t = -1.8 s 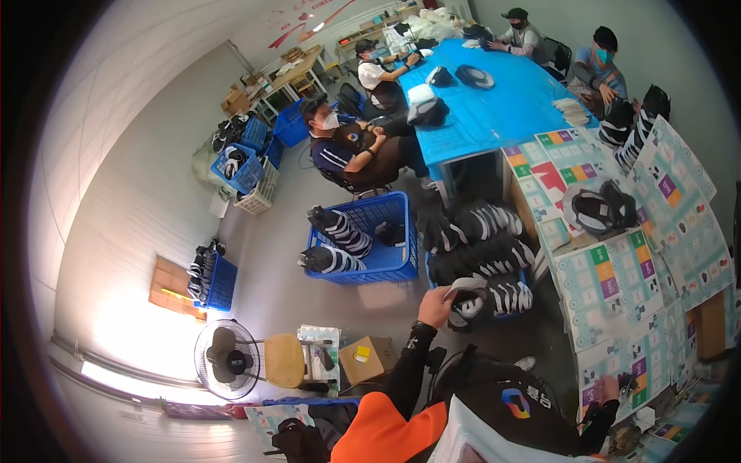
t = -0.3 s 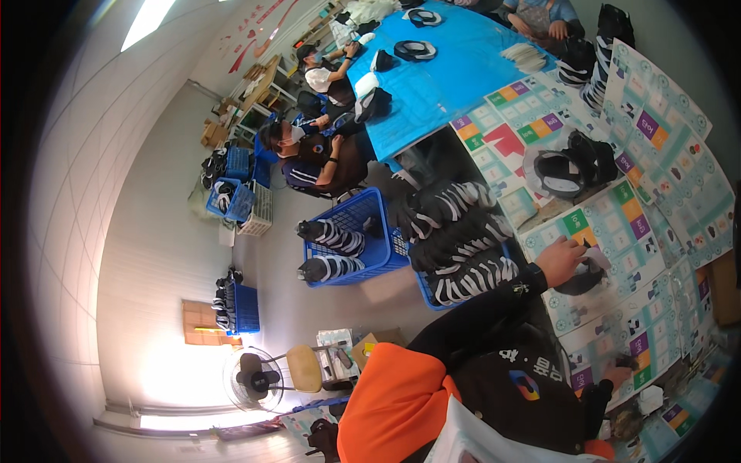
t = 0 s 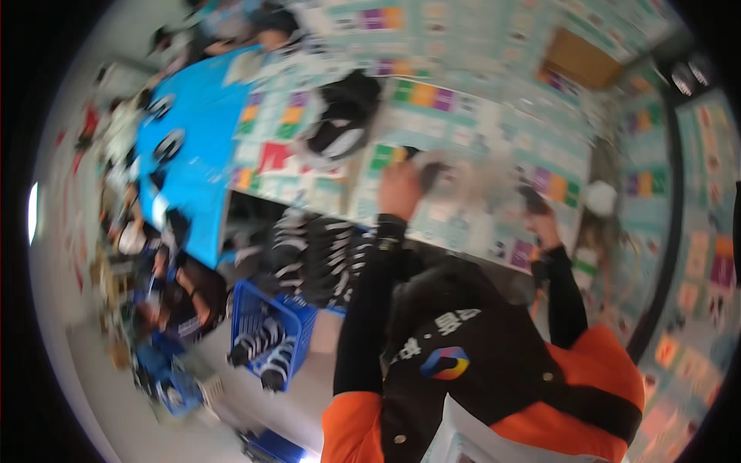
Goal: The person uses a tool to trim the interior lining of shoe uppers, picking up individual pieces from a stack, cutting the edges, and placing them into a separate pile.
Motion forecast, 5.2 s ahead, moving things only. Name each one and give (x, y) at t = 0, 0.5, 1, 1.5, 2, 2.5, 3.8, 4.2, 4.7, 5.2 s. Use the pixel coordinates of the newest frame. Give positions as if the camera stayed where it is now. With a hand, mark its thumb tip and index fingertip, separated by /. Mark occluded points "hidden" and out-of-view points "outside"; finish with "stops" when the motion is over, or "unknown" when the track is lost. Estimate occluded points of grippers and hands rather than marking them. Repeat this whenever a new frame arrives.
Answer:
black spray gun with hoses: (534, 200) (480, 195) (475, 194) (466, 201) (464, 207) (472, 198) (556, 219) stops
black and gray shoe upper: (426, 174) (466, 174) (466, 173) (461, 177) (460, 177) (470, 169) (258, 176) (186, 124) stops
black and gray shoe upper: (336, 134) (336, 134) (336, 134) (336, 134) (336, 134) (336, 134) (336, 134) (364, 129) (415, 201) (425, 227)
left hand: (415, 175)/(412, 171) (441, 166)/(433, 160) (442, 171)/(438, 163) (436, 176)/(430, 169) (435, 176)/(428, 169) (453, 162)/(446, 158) (253, 210)/(273, 211) (350, 126)/(337, 105) (387, 201)/(381, 205) (409, 212)/(407, 205)
right hand: (527, 211)/(527, 203) (480, 205)/(479, 203) (476, 205)/(475, 201) (472, 212)/(467, 206) (469, 218)/(465, 213) (479, 208)/(477, 203) (557, 226)/(563, 209) (505, 221)/(506, 210) (436, 179)/(436, 159) (443, 203)/(445, 200)

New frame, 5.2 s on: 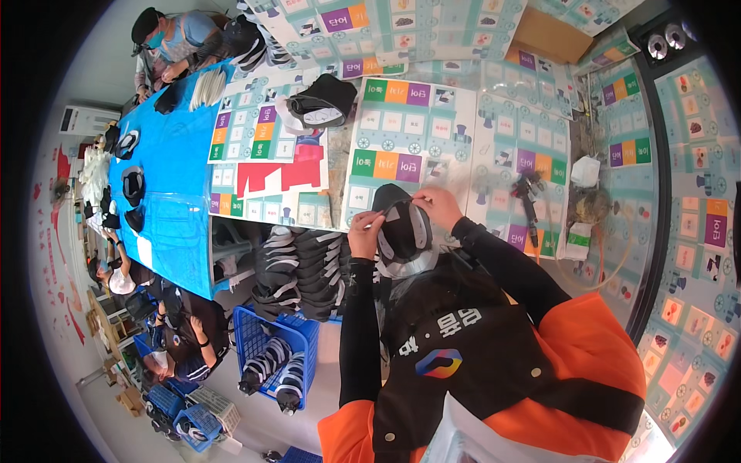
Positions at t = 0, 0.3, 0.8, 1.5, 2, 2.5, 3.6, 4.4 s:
black spray gun with hoses: (527, 190) (527, 190) (527, 190) (528, 186) (466, 179) (458, 178) (454, 178) (462, 179)
black and gray shoe upper: (402, 228) (402, 228) (416, 215) (432, 161) stops
left hand: (382, 218)/(379, 211) (373, 208)/(372, 213) (363, 205)/(348, 187) (413, 155)/(412, 146) (419, 154)/(418, 144) stops
right hand: (415, 201)/(416, 198) (412, 196)/(413, 196) (430, 179)/(419, 163) (524, 205)/(534, 190) (464, 196)/(458, 184) (459, 184)/(457, 185) (457, 187)/(456, 190) (465, 188)/(463, 187)

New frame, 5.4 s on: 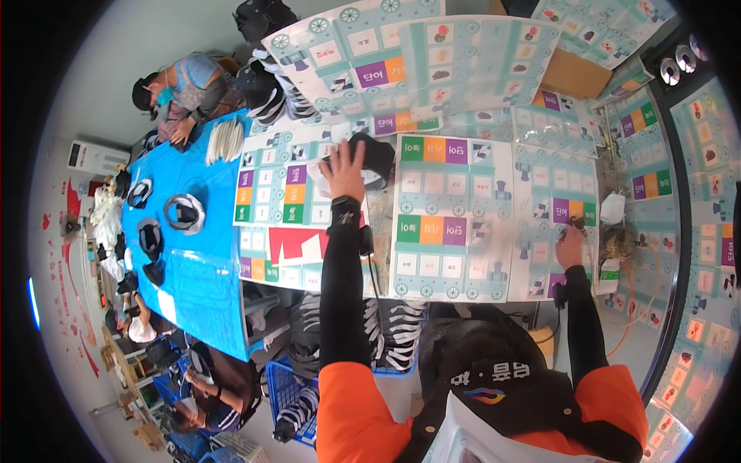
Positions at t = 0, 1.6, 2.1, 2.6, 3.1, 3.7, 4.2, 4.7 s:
black spray gun with hoses: (573, 229) (590, 245) (590, 245) (575, 237) (575, 247) (542, 253) stops
black and gray shoe upper: (366, 160) (487, 290) (476, 271) (519, 233) (519, 226) (520, 231) stops
left hand: (357, 173)/(361, 143) (444, 260)/(455, 259) (429, 294)/(415, 271) (500, 224)/(494, 217) (499, 220)/(498, 214) (505, 220)/(500, 215) (500, 226)/(499, 215) (499, 224)/(495, 216)
right hand: (561, 243)/(569, 225) (481, 244)/(474, 242) (511, 229)/(509, 216) (564, 252)/(574, 239) (553, 255)/(550, 241) (522, 258)/(518, 254) (523, 252)/(517, 248) (519, 258)/(515, 256)

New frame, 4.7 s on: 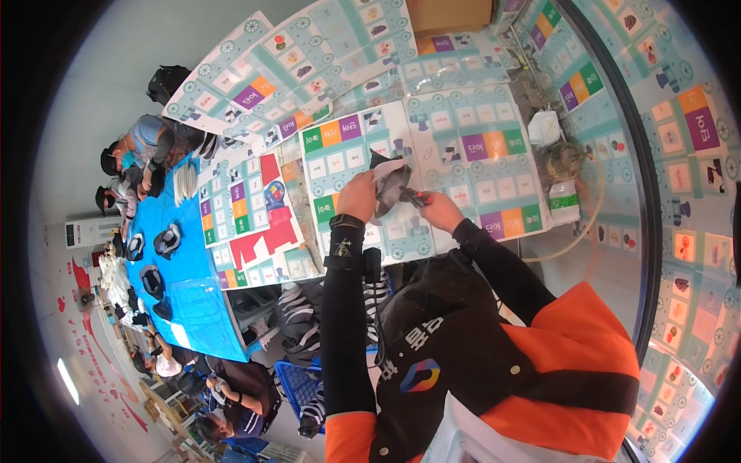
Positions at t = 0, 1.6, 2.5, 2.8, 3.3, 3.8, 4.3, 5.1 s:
black spray gun with hoses: (415, 198) (418, 207) (509, 172) stops
black and gray shoe upper: (389, 183) (379, 184) hidden hidden hidden hidden (163, 242) (163, 242)
stack of black shoe uppers: (296, 319) (296, 319) (296, 319) (296, 319) (294, 322) (299, 343) (255, 248) (270, 221)
left hand: (375, 181)/(374, 175) (364, 180)/(358, 187) (340, 333)/(331, 326) (349, 336)/(361, 342) (308, 334)/(321, 351) (326, 362)/(319, 367) (237, 262)/(224, 244) (292, 269)/(296, 270)
right hand: (421, 207)/(420, 206) (428, 217)/(424, 214) (412, 233)/(404, 226) (323, 283)/(321, 279) (287, 300)/(281, 289) (313, 336)/(318, 322) (289, 305)/(289, 294) (289, 267)/(270, 255)

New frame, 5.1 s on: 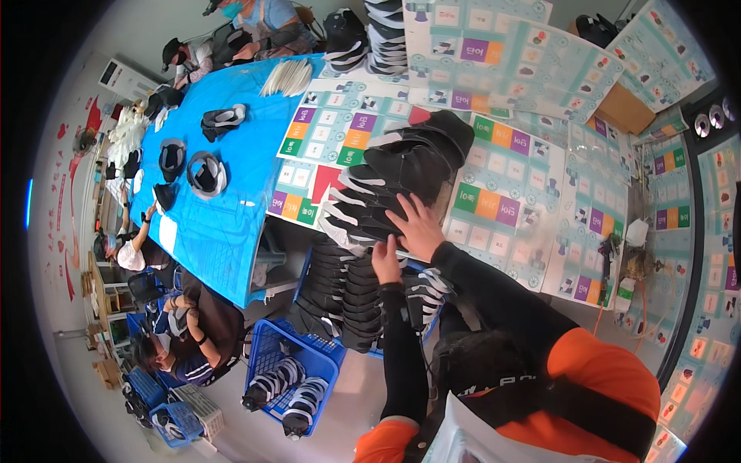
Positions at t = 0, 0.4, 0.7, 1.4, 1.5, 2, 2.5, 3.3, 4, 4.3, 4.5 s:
black spray gun with hoses: (608, 250) (608, 250) (608, 250) (608, 250) (608, 250) (608, 250) (608, 250) (605, 244) (598, 245) (574, 252) (571, 253)
black and gray shoe upper: (359, 231) (363, 287) (434, 270) (532, 269) (533, 273) (539, 271) (539, 271) (553, 231) (559, 227) stops
left hand: (389, 240)/(388, 244) (364, 291)/(368, 287) (413, 278)/(423, 273) (535, 259)/(537, 250) (540, 256)/(542, 248) (528, 242)/(526, 243) (522, 233)/(520, 232) (548, 218)/(540, 213) (561, 212)/(553, 209) stops
right hand: (401, 236)/(390, 213) (403, 236)/(393, 212) (446, 293)/(427, 250) (533, 257)/(533, 222) (539, 258)/(540, 223) (552, 250)/(552, 247) (558, 253)/(558, 233) (582, 255)/(594, 241) (589, 255)/(587, 249) (565, 264)/(560, 264) (566, 262)/(562, 261)

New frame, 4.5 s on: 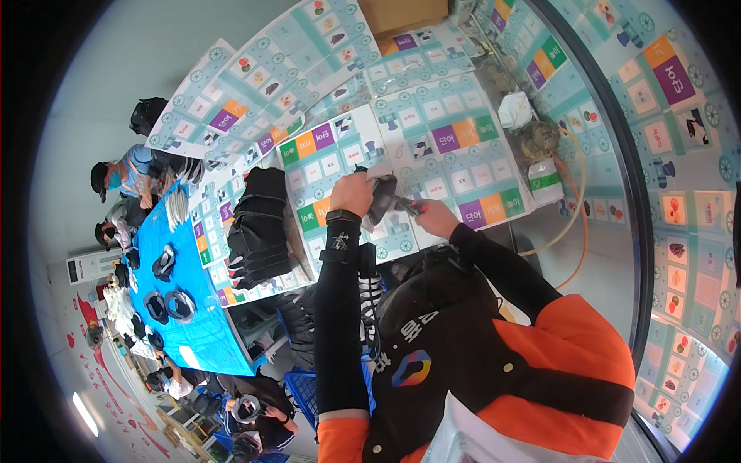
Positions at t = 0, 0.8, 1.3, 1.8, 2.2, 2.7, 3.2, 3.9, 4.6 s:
black spray gun with hoses: (406, 206) (401, 213) (409, 202) (411, 196) (412, 205) (423, 199) (477, 160) (472, 167) (472, 167)
black and gray shoe upper: (379, 194) (374, 201) (378, 195) (382, 189) (381, 192) (352, 204) (150, 303) hidden hidden
black and gray shoe upper: hidden hidden hidden hidden hidden hidden hidden (269, 274) (310, 280)
left hand: (369, 180)/(363, 181) (364, 189)/(358, 190) (368, 180)/(362, 180) (373, 173)/(368, 176) (373, 178)/(366, 180) (336, 205)/(333, 208) (187, 355)/(186, 362) (269, 275)/(280, 280) (308, 286)/(313, 293)
right hand: (416, 212)/(417, 212) (413, 219)/(410, 214) (417, 214)/(415, 210) (420, 209)/(419, 204) (423, 215)/(422, 210) (427, 209)/(421, 198) (479, 162)/(476, 149) (479, 222)/(477, 212) (334, 301)/(305, 269)

